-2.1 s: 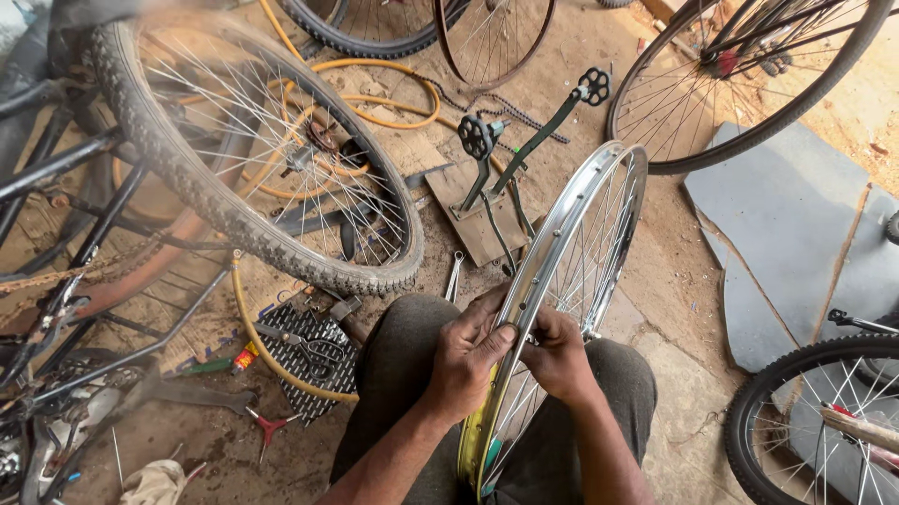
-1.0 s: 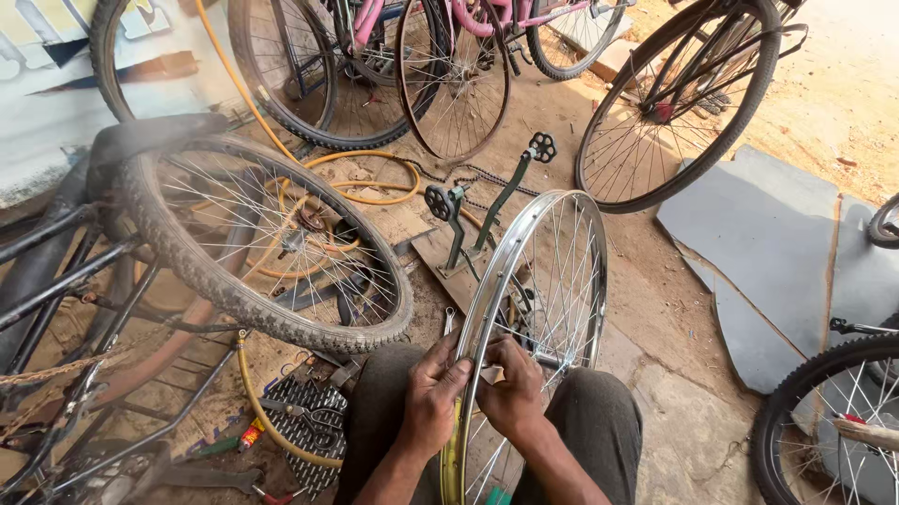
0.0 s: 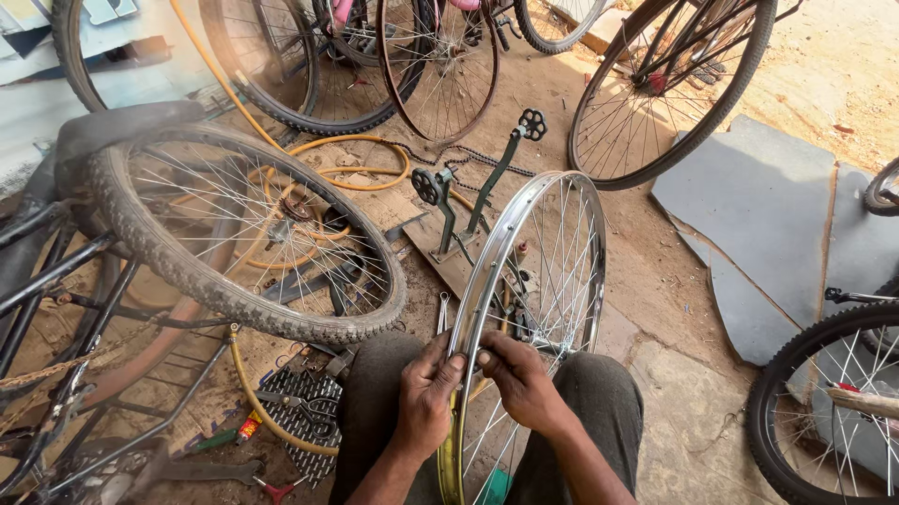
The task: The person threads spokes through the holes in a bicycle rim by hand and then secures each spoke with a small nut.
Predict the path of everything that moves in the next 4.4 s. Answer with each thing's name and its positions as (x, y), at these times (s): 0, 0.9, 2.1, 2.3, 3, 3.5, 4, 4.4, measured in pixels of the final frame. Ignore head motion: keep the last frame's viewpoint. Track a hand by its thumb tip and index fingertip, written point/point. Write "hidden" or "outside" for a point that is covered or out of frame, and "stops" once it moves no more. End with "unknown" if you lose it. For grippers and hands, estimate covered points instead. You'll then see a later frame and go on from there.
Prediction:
small round metal spoke key: (482, 359) (492, 356) (494, 355) (500, 360) (496, 353) (500, 355) (486, 356) (494, 373)
left hand: (461, 357)/(477, 336) (454, 348)/(472, 316) (461, 354)/(473, 331) stops
right hand: (479, 361)/(466, 344) (495, 360)/(486, 349) (493, 351)/(486, 335) (492, 355)/(485, 344) (496, 357)/(495, 345) (502, 362)/(494, 342) (481, 352)/(466, 352) (480, 379)/(483, 362)

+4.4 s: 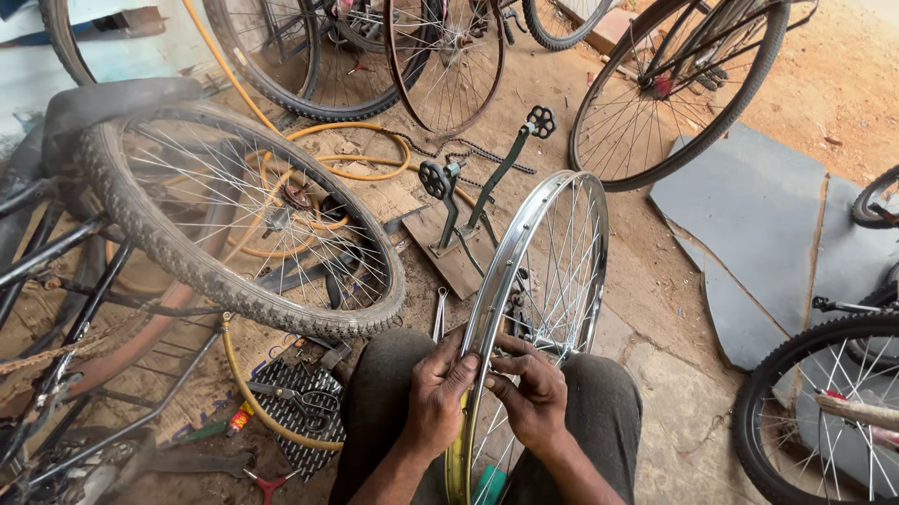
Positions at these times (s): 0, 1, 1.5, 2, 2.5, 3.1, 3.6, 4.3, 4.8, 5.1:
small round metal spoke key: (499, 375) (494, 365) (501, 367) (491, 356) (499, 352) (490, 375) (487, 367) (499, 324) (485, 365) (487, 381)
left hand: (470, 357)/(484, 330) (470, 359)/(482, 324) (469, 359)/(481, 327) (469, 358)/(484, 331) (465, 357)/(478, 328) (468, 359)/(482, 328) (464, 359)/(479, 331) (470, 341)/(483, 315) (459, 362)/(466, 325) (463, 364)/(475, 335)
right hand: (485, 380)/(488, 363) (497, 354)/(478, 345) (497, 374)/(494, 361) (490, 367)/(480, 359) (483, 370)/(497, 353) (477, 380)/(470, 359) (469, 357)/(487, 370) (494, 326)/(494, 316) (474, 370)/(463, 354) (467, 364)/(484, 365)

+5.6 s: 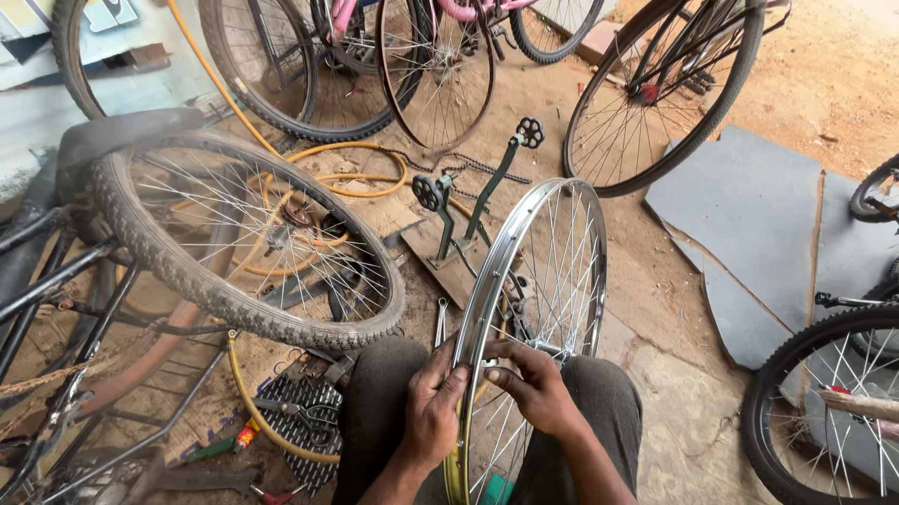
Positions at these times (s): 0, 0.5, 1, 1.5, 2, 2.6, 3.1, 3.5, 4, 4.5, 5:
silver spoked bicycle wheel without tire: (528, 345) (540, 333) (543, 345) (546, 346) (548, 353) (546, 349) (547, 356) (548, 344) (544, 333) (540, 320) (544, 336)
small round metal spoke key: (492, 365) (512, 358) (506, 371) (501, 376) (498, 385) (519, 369) (498, 372) (491, 382) (470, 381) (470, 377) (478, 383)
left hand: (461, 364)/(472, 329) (471, 351)/(488, 321) (480, 370)/(495, 343) (476, 371)/(488, 340) (481, 371)/(493, 340) (482, 342)/(502, 329) (475, 373)/(491, 353) (465, 375)/(472, 347) (443, 374)/(446, 345) (423, 359)/(431, 331) (447, 386)/(452, 353)
right hand: (486, 370)/(483, 356) (496, 369)/(495, 342) (503, 376)/(491, 368) (486, 387)/(483, 358) (486, 371)/(495, 373) (509, 372)/(515, 366) (496, 373)/(479, 368) (478, 384)/(485, 375) (473, 376)/(478, 355) (469, 403)/(462, 370) (487, 404)/(482, 396)

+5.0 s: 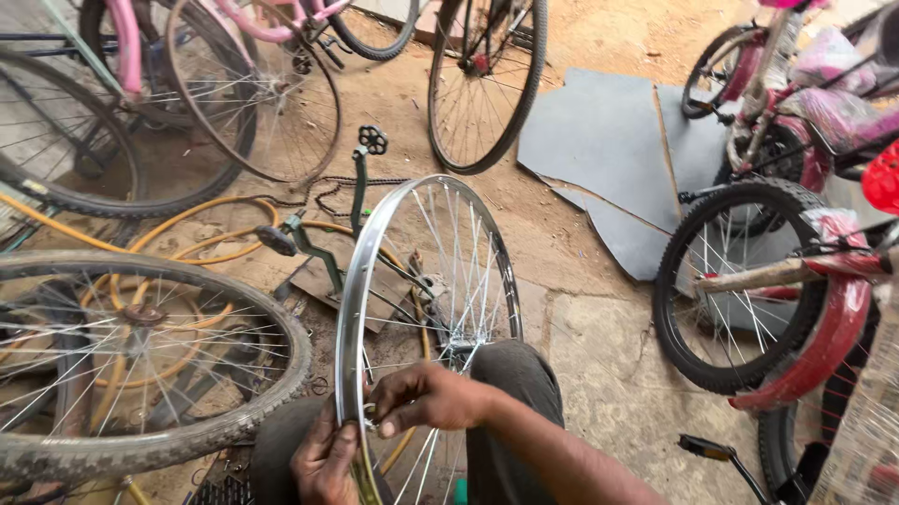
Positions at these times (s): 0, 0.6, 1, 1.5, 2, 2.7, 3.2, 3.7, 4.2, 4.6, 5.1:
silver spoked bicycle wheel without tire: (428, 341) (418, 350) (449, 316) (471, 318) (452, 314) (458, 318) (449, 331) (454, 329) (464, 311) (463, 321) (457, 319)
small round metal spoke key: (371, 412) (422, 386) (452, 371) (485, 354) (449, 334) (453, 339) (457, 343) (461, 346) (466, 349) (452, 361) (460, 360)
left hand: (349, 425)/(348, 389) (379, 417)/(379, 360) (424, 362)/(433, 296) (444, 330)/(458, 305) (419, 330)/(433, 312) (430, 345)/(438, 313) (448, 366)/(425, 308) (468, 376)/(441, 312) (440, 410)/(426, 349) (412, 364)/(415, 326) (418, 351)/(431, 318)
right hand: (383, 431)/(380, 423) (400, 406)/(393, 398) (440, 365)/(443, 361) (459, 368)/(451, 360) (451, 328)/(441, 332) (440, 346)/(451, 345) (461, 353)/(448, 344) (445, 362)/(458, 341) (461, 368)/(463, 353) (448, 362)/(438, 353) (440, 368)/(436, 337)

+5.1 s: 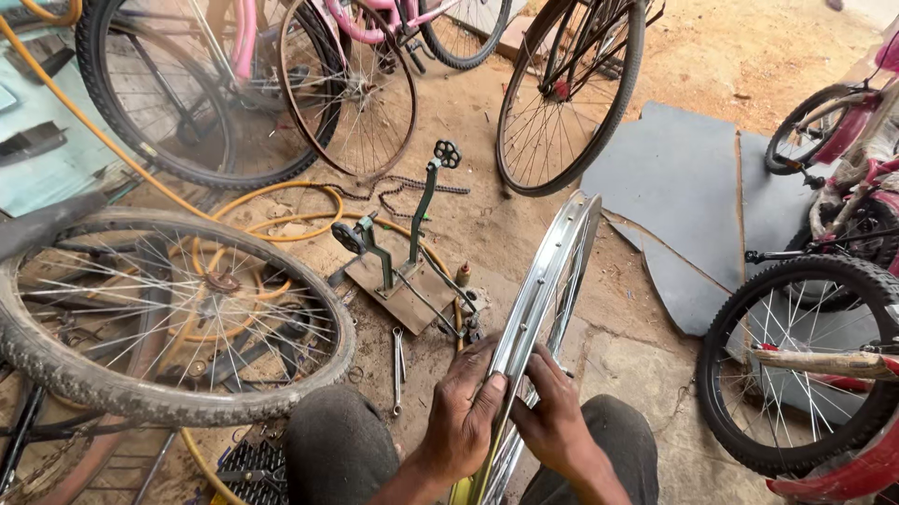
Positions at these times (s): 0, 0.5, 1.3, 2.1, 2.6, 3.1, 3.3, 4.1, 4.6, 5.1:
silver spoked bicycle wheel without tire: (531, 344) (526, 352) (536, 346) (567, 320) (612, 304) (608, 313) (584, 308) (579, 310) (543, 346) (583, 316)
left hand: (496, 372)/(507, 340) (521, 406)/(500, 335) (552, 412)/(512, 327) (539, 367)/(541, 333) (561, 350)/(565, 323) (555, 366)/(565, 337) (546, 362)/(549, 331) (541, 359)/(530, 320) (459, 314)/(448, 280) (515, 344)/(497, 301)
right hand: (503, 389)/(504, 357) (504, 381)/(508, 371) (508, 369)/(522, 369) (546, 371)/(552, 363) (574, 360)/(577, 339) (564, 380)/(558, 355) (558, 381)/(545, 356) (528, 402)/(529, 375) (517, 395)/(519, 381) (545, 396)/(545, 380)

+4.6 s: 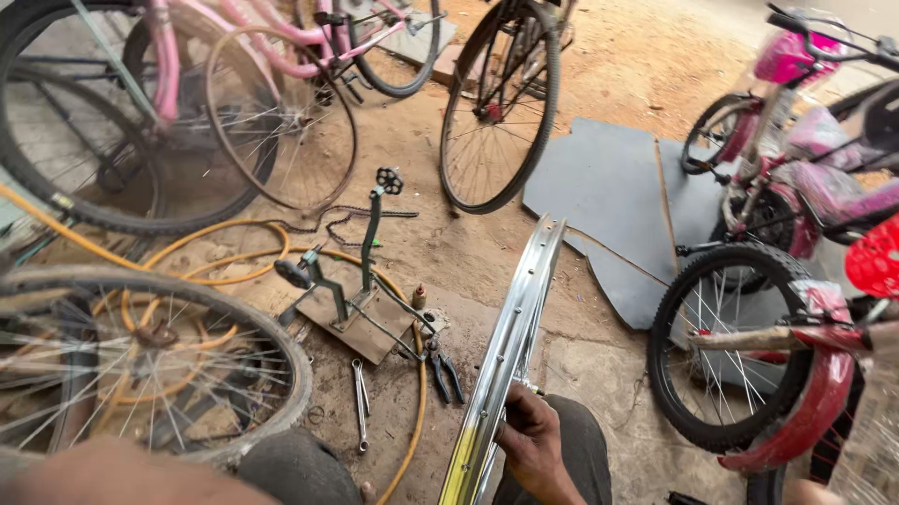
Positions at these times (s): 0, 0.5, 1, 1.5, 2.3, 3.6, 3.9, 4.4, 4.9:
silver spoked bicycle wheel without tire: (508, 365) (544, 332) (514, 371) (499, 360) (495, 353) (474, 362) (466, 365) (484, 365) (469, 378)
small round metal spoke key: hidden hidden (508, 413) (492, 389) (480, 406) (466, 407) (462, 392) (476, 416) (455, 428)
left hand: (423, 340)/(411, 306) (479, 366)/(459, 324) (485, 411)/(487, 376) (470, 378)/(476, 346) (450, 389)/(460, 353) (439, 383)/(445, 349) (434, 381)/(440, 348) (450, 396)/(459, 360) (432, 406)/(443, 370)
right hand: (485, 416)/(487, 402) (514, 415)/(512, 398) (504, 412)/(494, 394) (471, 383)/(483, 388) (469, 419)/(463, 404) (458, 411)/(464, 396) (456, 395)/(453, 378) (457, 422)/(456, 382) (438, 439)/(449, 428)

